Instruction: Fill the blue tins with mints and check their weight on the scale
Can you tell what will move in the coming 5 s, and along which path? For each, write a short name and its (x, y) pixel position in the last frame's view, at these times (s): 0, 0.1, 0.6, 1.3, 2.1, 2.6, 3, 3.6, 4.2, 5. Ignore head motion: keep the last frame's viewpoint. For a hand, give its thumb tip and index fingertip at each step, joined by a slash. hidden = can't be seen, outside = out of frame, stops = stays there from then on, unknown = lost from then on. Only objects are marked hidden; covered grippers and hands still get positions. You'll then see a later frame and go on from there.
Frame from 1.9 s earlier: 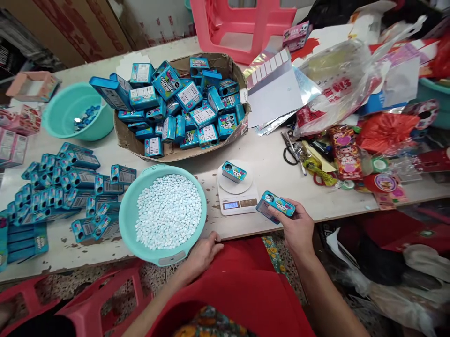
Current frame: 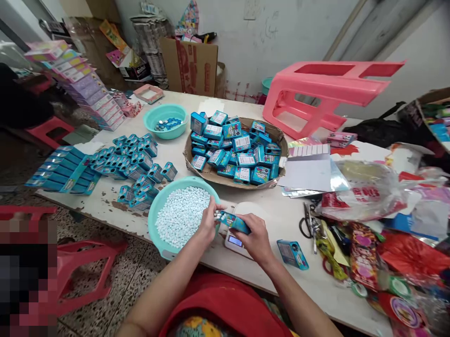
blue mint tin: (233, 223) (228, 219) (219, 212) (211, 211) (174, 176) (159, 161) stops
blue mint tin: (292, 254) (292, 254) (292, 254) (292, 254) (290, 245) (255, 213) (257, 215) (259, 217) (216, 215) (222, 210)
handful of white mints: hidden hidden hidden hidden hidden (192, 208) (190, 210) (198, 213) (207, 201) hidden
left hand: (213, 198)/(223, 209) (211, 196)/(219, 206) (202, 194)/(207, 200) (197, 213)/(200, 212) unknown
right hand: (234, 230)/(235, 219) (227, 225)/(228, 216) (212, 218)/(215, 209) (204, 217)/(209, 209) (288, 244)/(297, 248) (251, 215)/(259, 209) (286, 241)/(287, 237) (258, 220)/(266, 213) (215, 221)/(219, 211) (220, 214)/(224, 206)

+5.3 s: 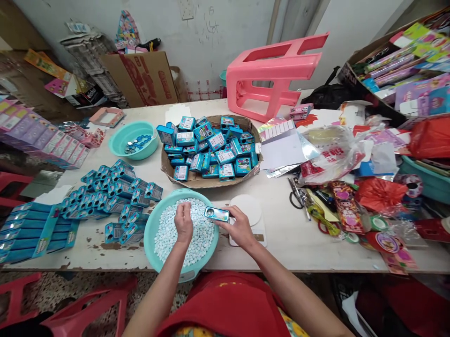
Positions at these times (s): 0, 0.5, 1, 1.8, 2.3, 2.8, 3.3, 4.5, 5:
blue mint tin: (218, 214) (209, 220) (200, 224) (247, 209) (247, 209) (238, 208) (206, 221) (249, 209) (249, 209)
handful of white mints: hidden (178, 224) (181, 217) hidden hidden hidden (190, 220) (189, 229) (193, 227)
left hand: (191, 207)/(193, 207) (177, 209)/(180, 217) (171, 199)/(176, 214) (199, 228)/(198, 224) (199, 227)/(201, 226) (194, 218)/(198, 218) (186, 210)/(190, 211) (186, 218)/(189, 222) (193, 216)/(195, 217)
right hand: (217, 221)/(219, 210) (209, 227)/(210, 216) (200, 230)/(200, 219) (255, 215)/(259, 204) (269, 218)/(269, 211) (236, 213)/(240, 205) (202, 227)/(200, 217) (268, 213)/(269, 208) (275, 219)/(275, 218)

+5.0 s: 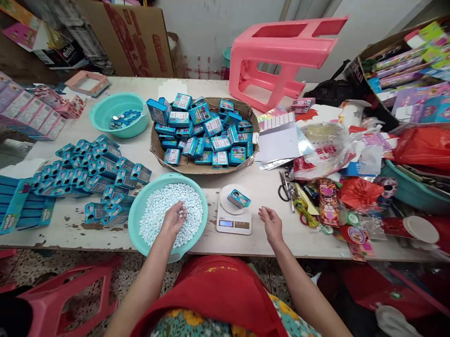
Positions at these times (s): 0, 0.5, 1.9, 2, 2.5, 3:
left hand: (182, 202)/(184, 203) (179, 202)/(184, 205) (177, 204)/(180, 205) (175, 205)/(179, 206) (183, 207)/(183, 203) (231, 195)/(228, 199)
right hand: (263, 210)/(262, 209) (231, 202)/(234, 195) (237, 206)/(243, 196) (241, 207)/(247, 195) (266, 215)/(266, 211) (273, 220)/(273, 216)

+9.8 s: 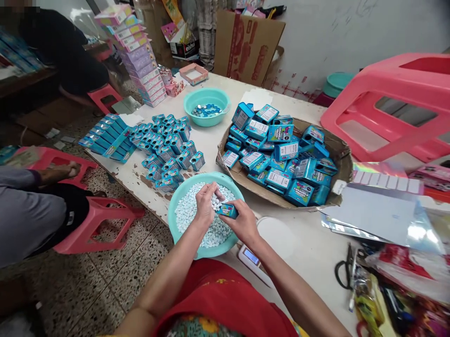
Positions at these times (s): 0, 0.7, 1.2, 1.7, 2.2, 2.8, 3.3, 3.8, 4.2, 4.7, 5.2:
blue mint tin: (226, 211) (223, 213) (227, 213) (237, 210) (221, 215) (221, 214) (220, 215) (221, 212) (239, 221) (280, 237) (280, 240)
handful of white mints: (216, 202) (208, 208) (208, 207) (208, 206) (207, 204) (208, 204) (210, 204) hidden hidden hidden hidden
left hand: (216, 184)/(217, 191) (210, 187)/(214, 192) (197, 180)/(202, 182) (227, 205)/(224, 206) (205, 191)/(205, 194) (203, 186)/(207, 193) (208, 185)/(209, 192) (213, 184)/(210, 192) (208, 187)/(206, 192) (217, 202)/(209, 199) unknown
right hand: (222, 216)/(224, 206) (214, 218)/(218, 209) (222, 216)/(226, 205) (233, 212)/(237, 203) (219, 218)/(221, 209) (217, 219)/(219, 209) (218, 218)/(221, 209) (221, 217)/(223, 208) (243, 230)/(248, 217) (295, 226)/(307, 217) (304, 167)/(312, 163)

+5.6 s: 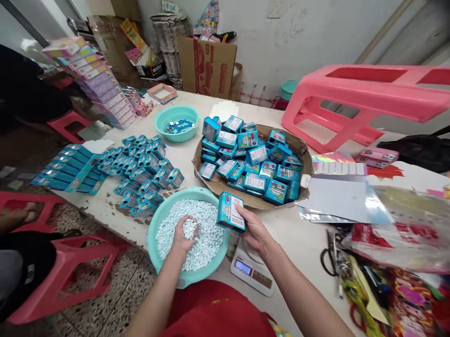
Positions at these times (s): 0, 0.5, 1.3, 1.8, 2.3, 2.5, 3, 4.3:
blue mint tin: (231, 212) (228, 215) (222, 240) (204, 234) (202, 229) (201, 228) (201, 225) (211, 218)
handful of white mints: (189, 228) (185, 230) (178, 229) (182, 228) (183, 227) (182, 227) (180, 222) hidden
left hand: (190, 216)/(191, 220) (185, 219)/(186, 221) (178, 215)/(180, 217) (177, 212)/(181, 215) (181, 210)/(182, 215) (180, 210)/(182, 215) (175, 210)/(184, 211) (196, 220)/(195, 221)
right hand: (237, 206)/(232, 206) (225, 223)/(228, 210) (214, 246)/(217, 232) (196, 245)/(196, 224) (191, 239)/(197, 219) (190, 238)/(196, 217) (191, 233)/(197, 215) (203, 226)/(209, 212)

